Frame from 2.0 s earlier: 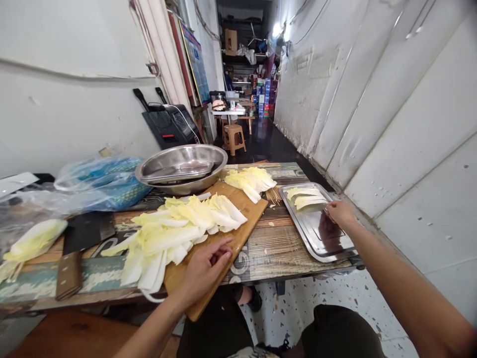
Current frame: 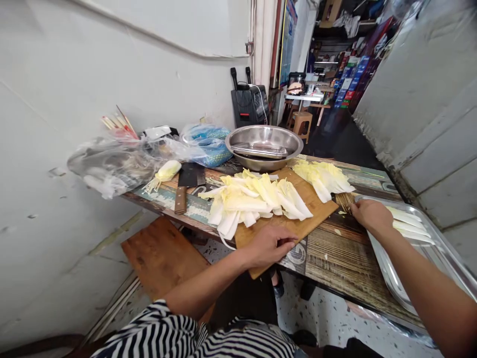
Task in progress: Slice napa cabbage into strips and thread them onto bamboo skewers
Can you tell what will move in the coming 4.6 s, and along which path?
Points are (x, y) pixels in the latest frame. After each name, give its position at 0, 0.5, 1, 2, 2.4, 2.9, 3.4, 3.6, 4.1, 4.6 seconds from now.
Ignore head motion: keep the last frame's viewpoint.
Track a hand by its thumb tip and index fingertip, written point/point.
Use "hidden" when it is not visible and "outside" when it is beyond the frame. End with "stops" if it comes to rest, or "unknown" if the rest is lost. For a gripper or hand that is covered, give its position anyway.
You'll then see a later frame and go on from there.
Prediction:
thin bamboo skewer: hidden hidden (355, 316) (395, 298) (375, 289) (379, 285) (377, 287) (376, 288) (387, 301) (389, 304)
napa cabbage strip: (296, 200) (296, 200) (296, 200) (325, 184) (326, 280) (333, 272) (328, 274) (326, 274) (330, 276) (338, 281)
left hand: (296, 244)/(300, 241) (296, 242)/(300, 240) (377, 310)/(358, 312) (333, 167)/(326, 169) (352, 244)/(339, 251) (344, 251)/(340, 252) (344, 250)/(340, 254) (344, 251)/(341, 257) (353, 262)/(344, 265) (364, 274)/(351, 272)
right hand: (350, 203)/(356, 210) (352, 224)/(362, 239) unknown

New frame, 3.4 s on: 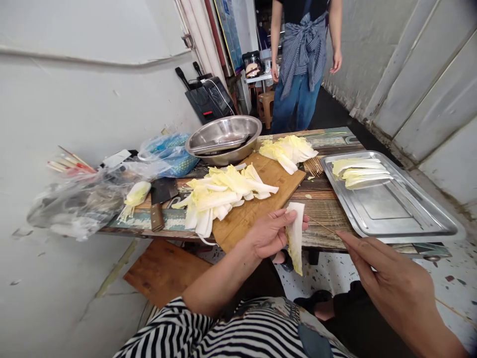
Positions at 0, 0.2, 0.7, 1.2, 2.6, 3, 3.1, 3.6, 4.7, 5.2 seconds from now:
thin bamboo skewer: (335, 233) (336, 234) (343, 241) (345, 243) hidden hidden (344, 250) (327, 242) (361, 236) (352, 240)
napa cabbage strip: (295, 237) (294, 237) (296, 238) (299, 240) (290, 236) (317, 255) (322, 249) (319, 252) (335, 234) (326, 240)
left hand: (302, 211)/(300, 215) (302, 212)/(302, 218) (307, 219)/(305, 224) (310, 225)/(311, 228) (308, 225)/(310, 240) (338, 255)/(339, 266) (329, 247)/(327, 244) (270, 191)/(272, 193) unknown
right hand: (352, 248)/(336, 233) (352, 248)/(337, 233) (360, 257)/(341, 239) (364, 260)/(345, 240) unknown

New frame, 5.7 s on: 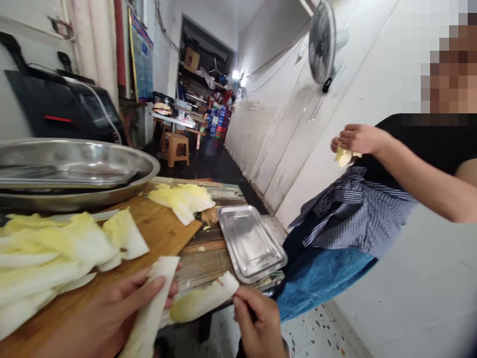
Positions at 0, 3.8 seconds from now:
napa cabbage strip: (204, 299) (222, 317)
right hand: (240, 295)/(227, 291) (247, 302)/(239, 294)

